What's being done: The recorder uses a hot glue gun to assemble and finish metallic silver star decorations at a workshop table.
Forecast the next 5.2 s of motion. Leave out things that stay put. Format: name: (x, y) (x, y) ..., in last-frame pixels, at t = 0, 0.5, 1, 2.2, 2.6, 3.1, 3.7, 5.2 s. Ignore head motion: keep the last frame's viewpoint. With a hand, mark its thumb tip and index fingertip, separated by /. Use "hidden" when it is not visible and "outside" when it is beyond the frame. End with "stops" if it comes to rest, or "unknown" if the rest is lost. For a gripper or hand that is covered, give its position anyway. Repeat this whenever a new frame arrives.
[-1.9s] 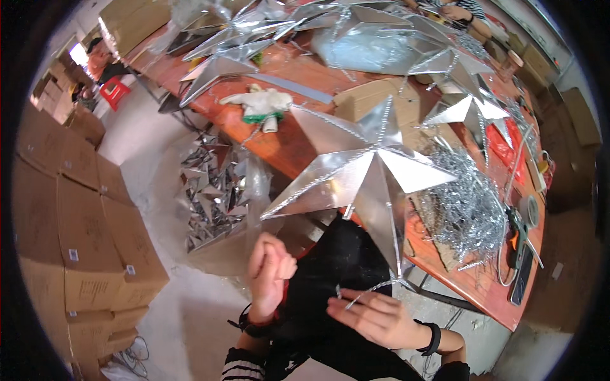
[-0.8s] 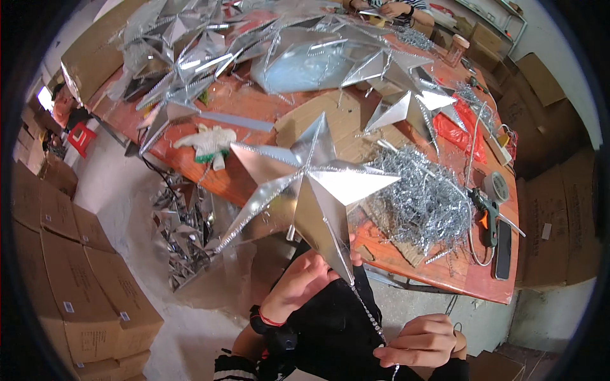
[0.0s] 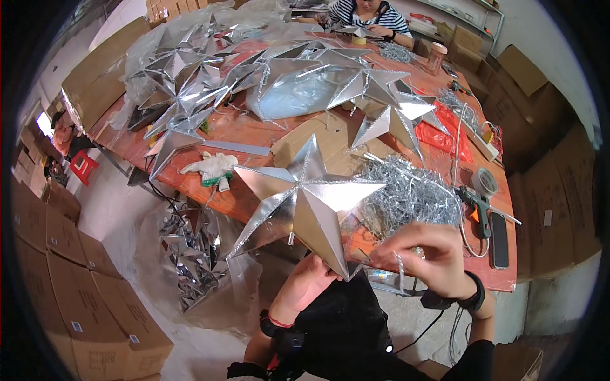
silver tinsel strip: (379, 259) (332, 221) (324, 224) (323, 221) (321, 223) (318, 229) stops
left hand: (314, 255)/(340, 237) (312, 259)/(339, 238) (311, 259)/(340, 240) (312, 256)/(341, 240) (312, 253)/(337, 236) (306, 270)/(312, 268) (301, 241)/(311, 216) (302, 233)/(308, 208)
right hand: (388, 259)/(378, 249) (333, 199)/(325, 194) (316, 201)/(313, 195) (317, 194)/(311, 197) (305, 201)/(311, 191) (299, 204)/(308, 190) (301, 202)/(306, 190) (316, 197)/(314, 181)

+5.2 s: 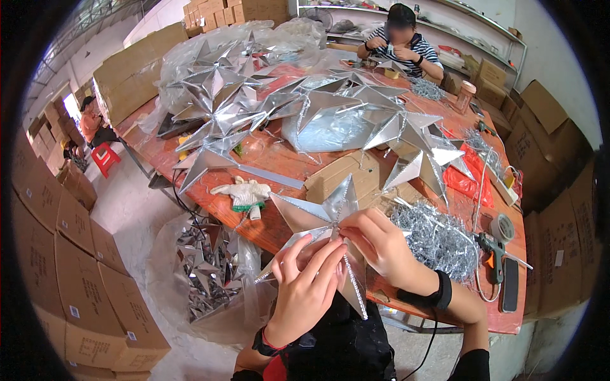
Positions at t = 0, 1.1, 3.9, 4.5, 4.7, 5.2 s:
left hand: (332, 272)/(340, 250) (331, 270)/(342, 250) (142, 239)/(150, 230) (123, 288)/(138, 279) (255, 354)/(266, 353) (307, 271)/(324, 274)
right hand: (349, 240)/(349, 225) (363, 232)/(368, 223) (416, 233)/(410, 231) (410, 220)/(399, 224) (384, 203)/(380, 202) (380, 221)/(375, 225)

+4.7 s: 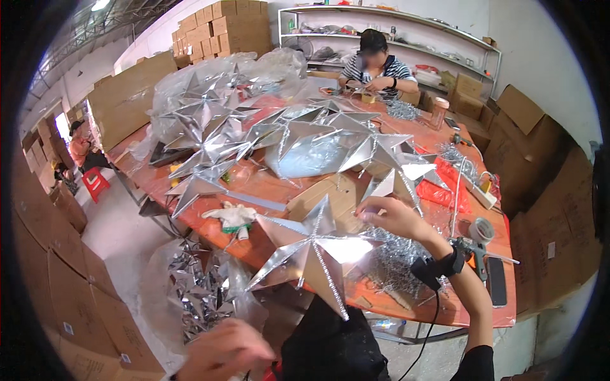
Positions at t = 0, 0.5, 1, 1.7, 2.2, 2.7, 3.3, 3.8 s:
dark green hot glue gun: (476, 254) (476, 254) (476, 254) (476, 254) (476, 254) (473, 253) (457, 204) (371, 227)
left hand: (247, 349)/(258, 352) (293, 282)/(309, 285) (280, 248)/(286, 261) (235, 224)/(272, 239) (202, 273)/(209, 262) (289, 246)/(297, 229) (294, 248)/(300, 228) (301, 255)/(306, 235)
right hand: (359, 217)/(356, 217) (358, 234)/(354, 239) (360, 276)/(356, 276) (354, 292)/(346, 279) (489, 254)/(492, 258) (478, 261)/(481, 263) (454, 232)/(454, 228) (375, 247)/(380, 252)

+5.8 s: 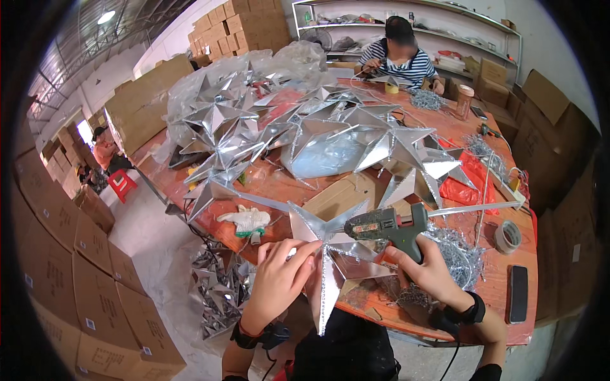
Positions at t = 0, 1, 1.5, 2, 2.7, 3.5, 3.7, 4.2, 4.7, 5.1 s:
silver metallic star: (325, 246) (330, 246) (330, 246) (330, 246) (330, 246) (330, 246) (323, 250) (319, 250) (360, 231) (276, 186)
dark green hot glue gun: (389, 229) (492, 195) (522, 265) (502, 285) (501, 274) (501, 274) (501, 274) (501, 274) (501, 274) hidden
left hand: (310, 261)/(317, 245) (241, 292)/(236, 290) (244, 264)/(253, 273) (267, 266)/(263, 260) (266, 265)/(275, 256) (268, 261)/(278, 257) (267, 261)/(277, 259) (264, 261)/(271, 252) (261, 266)/(269, 258) (279, 262)/(284, 253)
right hand: (389, 252)/(396, 256) (498, 231)/(496, 218) (522, 276)/(525, 270) (515, 286)/(520, 281) outside (371, 274)/(369, 236) (364, 286)/(365, 248) (353, 283)/(360, 251) (385, 280)/(393, 235) (302, 227)/(306, 191)

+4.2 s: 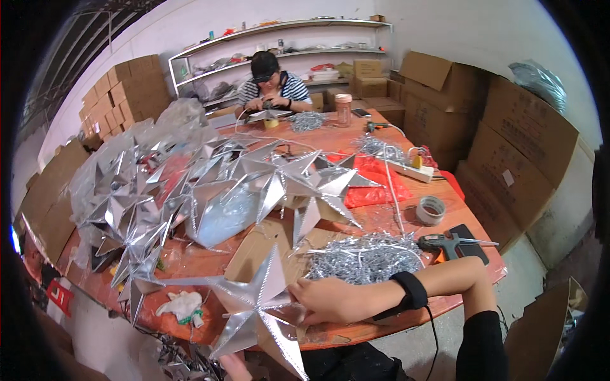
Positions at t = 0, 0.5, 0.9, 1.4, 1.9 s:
silver metallic star: (258, 310) (284, 282) (191, 266) (187, 275) (189, 282)
left hand: (216, 337)/(218, 325) (217, 342)/(220, 332) (231, 332)/(230, 321) (236, 331)/(235, 317) (237, 331)/(234, 317)
right hand: (305, 325)/(296, 294) (330, 313)/(316, 272) (232, 296)/(219, 261) (210, 309)/(217, 276) (206, 320)/(222, 290)

